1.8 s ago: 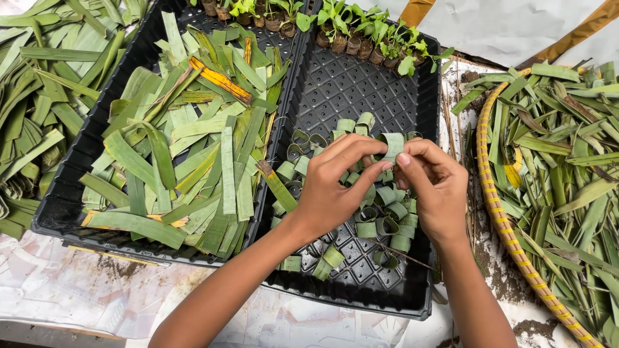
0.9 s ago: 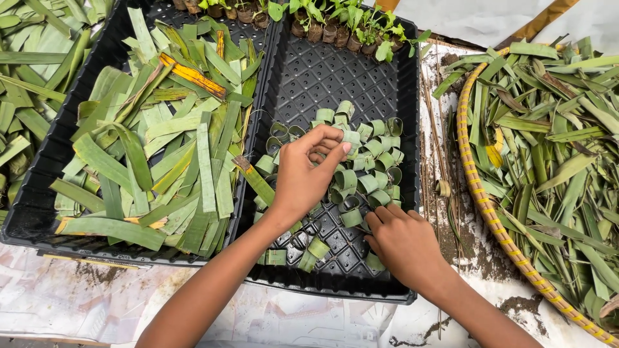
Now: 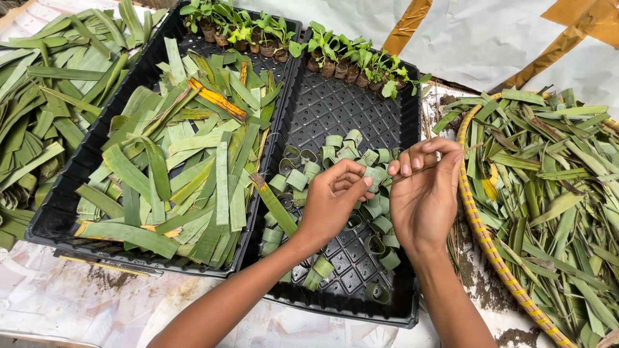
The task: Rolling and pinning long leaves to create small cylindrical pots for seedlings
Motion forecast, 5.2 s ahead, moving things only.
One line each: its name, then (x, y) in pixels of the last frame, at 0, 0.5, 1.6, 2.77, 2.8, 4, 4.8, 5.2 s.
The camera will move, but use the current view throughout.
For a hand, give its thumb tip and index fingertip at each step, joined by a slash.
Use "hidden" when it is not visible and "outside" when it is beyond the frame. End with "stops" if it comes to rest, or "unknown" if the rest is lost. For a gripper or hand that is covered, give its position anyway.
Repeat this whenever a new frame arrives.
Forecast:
rolled green leaf ring: (375, 176) (358, 158) (353, 152) (359, 166) (359, 166) (359, 157) (360, 164) (358, 172)
thin brown pinning stick: (414, 173) (406, 167) (360, 165) hidden hidden hidden hidden hidden
left hand: (368, 180)/(372, 180) (359, 164)/(358, 159) (346, 159)/(350, 157) (352, 164)/(356, 162) (352, 165)/(356, 163) (351, 163)/(354, 158) (349, 164)/(357, 163) (349, 166)/(360, 168)
right hand: (464, 154)/(432, 150) (433, 163)/(408, 165) (369, 168)/(358, 167) (368, 174)/(366, 182) (366, 174)/(367, 183) (370, 170)/(361, 173) (366, 171)/(359, 183) (369, 173)/(361, 188)

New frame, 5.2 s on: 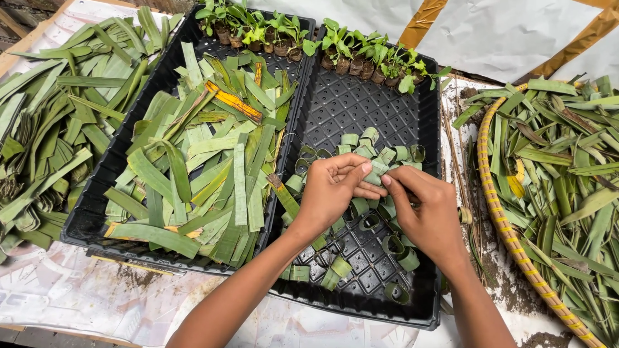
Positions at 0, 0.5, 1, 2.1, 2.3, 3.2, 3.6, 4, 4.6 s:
rolled green leaf ring: (375, 172) (372, 174) (372, 169) (379, 158) (377, 158) (384, 155) (379, 157) (376, 164) (375, 166)
left hand: (367, 166)/(378, 168) (364, 168)/(374, 172) (359, 164)/(373, 166) (367, 168)/(373, 154) (369, 167)/(376, 154) (374, 164)/(376, 154) (377, 164)/(375, 165) (374, 170)/(371, 170) (376, 171)/(373, 174)
right hand: (387, 173)/(379, 189) (383, 175)/(379, 191) (388, 174)/(387, 183) (382, 169)/(376, 177) (382, 169)/(373, 175) (394, 166)/(385, 166) (388, 167)/(378, 171) (385, 170)/(374, 177) (387, 170)/(382, 172)

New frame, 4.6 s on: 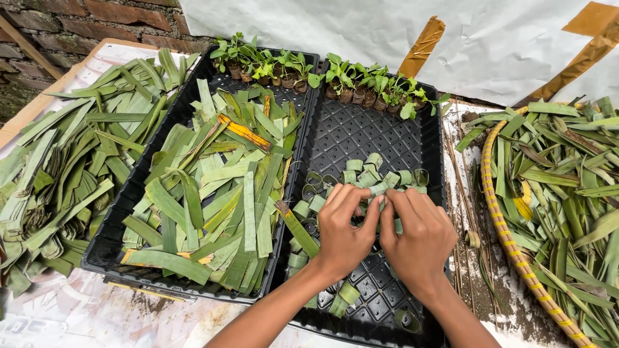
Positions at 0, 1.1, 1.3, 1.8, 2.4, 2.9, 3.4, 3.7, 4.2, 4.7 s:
left hand: (379, 197)/(376, 201) (382, 196)/(383, 194) (381, 195)/(383, 192) (378, 192)/(382, 181) (375, 190)/(385, 183) (375, 193)/(383, 186) (373, 192)/(382, 188) (373, 193)/(382, 188) (376, 198)/(380, 193) (375, 201)/(379, 195)
right hand: (390, 197)/(385, 198) (392, 200)/(383, 209) (390, 204)/(380, 217) (394, 193)/(392, 194) (395, 194)/(392, 193) (395, 197)/(393, 194) (393, 197)/(392, 195) (392, 198)/(391, 196) (394, 199)/(390, 203) (390, 201)/(388, 205)

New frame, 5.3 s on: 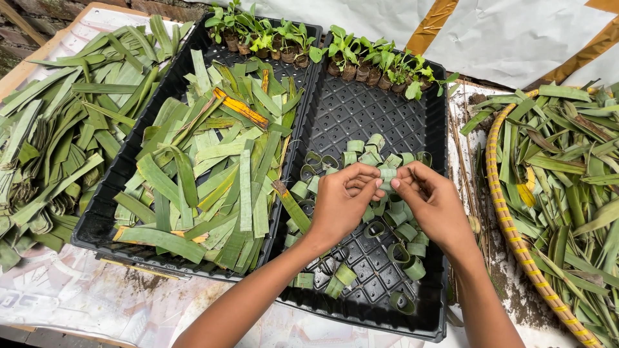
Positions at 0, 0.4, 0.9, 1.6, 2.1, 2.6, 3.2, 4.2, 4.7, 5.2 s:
thin brown pinning stick: hidden hidden (415, 175) (392, 258) hidden hidden hidden hidden hidden hidden
left hand: (378, 182)/(382, 174) (375, 179)/(380, 173) (363, 169)/(378, 164) (367, 173)/(382, 173) (232, 196)/(229, 180) (218, 204)/(219, 191) (221, 205)/(223, 186) (216, 199)/(219, 203) (199, 195)/(205, 200) (198, 193)/(198, 187)
right hand: (393, 183)/(389, 184) (396, 177)/(389, 180) (406, 183)/(402, 171) (391, 247)/(388, 240) (294, 220)/(292, 220) (245, 208)/(249, 196) (249, 191)/(244, 184) (240, 195)/(232, 187) (229, 201)/(225, 194) (228, 193)/(231, 187)

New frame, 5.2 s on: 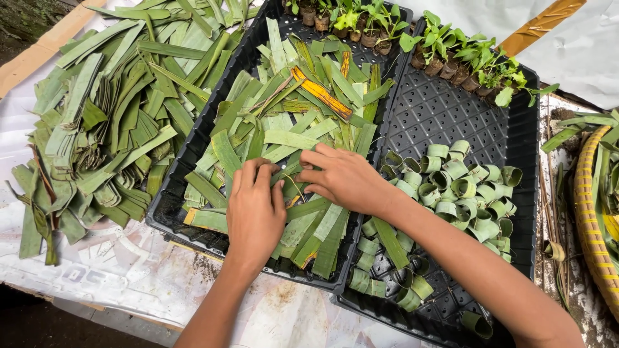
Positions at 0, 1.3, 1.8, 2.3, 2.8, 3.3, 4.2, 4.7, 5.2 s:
dark green leaf strip: hidden (316, 178) (317, 180) (358, 172) (460, 246) (526, 251) (521, 228) (502, 228) (494, 218)
left hand: (277, 183)/(277, 177) (310, 186)/(314, 184) (312, 189)/(316, 186) (316, 189)/(324, 160) (429, 256)/(437, 251) (508, 258)/(507, 256) (514, 233)/(512, 224) (490, 217)/(496, 216) (478, 212)/(488, 204)
right hand: (305, 187)/(309, 180) (322, 177)/(316, 170) (324, 179)/(320, 176) (364, 171)/(358, 173) (500, 225)/(496, 223) (585, 240)/(589, 227) (538, 238)/(552, 211) (512, 232)/(526, 215) (492, 246)/(508, 220)

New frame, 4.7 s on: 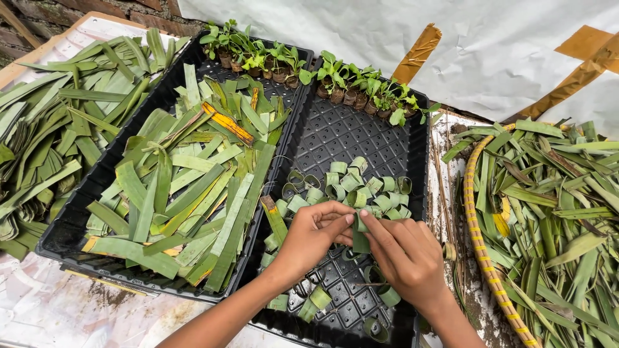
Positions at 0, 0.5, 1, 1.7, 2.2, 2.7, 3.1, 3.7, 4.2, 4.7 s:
thin brown pinning stick: (373, 284) (373, 284) (373, 284) (373, 284) (373, 284) (373, 266) (373, 251) (373, 224) (366, 219) hidden
dark green leaf strip: (361, 228) (355, 220) (359, 222) (370, 217) (372, 218) (361, 209) (359, 204) (362, 207) (361, 209) (363, 214)
left hand: (355, 220)/(362, 218) (348, 217)/(354, 208) (356, 222)/(361, 214) (362, 230)/(366, 220) (364, 225)/(370, 219) (357, 213)/(359, 214) (356, 209)/(356, 210) (358, 213)/(360, 210) (356, 211)/(357, 214) (357, 225)/(358, 223)
right hand: (368, 230)/(366, 212) (352, 245)/(355, 219) (362, 237)/(363, 235) (371, 226)/(373, 229) (376, 224)/(375, 225) (361, 288)/(368, 264) (356, 284)/(361, 273) (381, 231)/(374, 229) (373, 222)/(360, 224) (371, 228)/(366, 235)

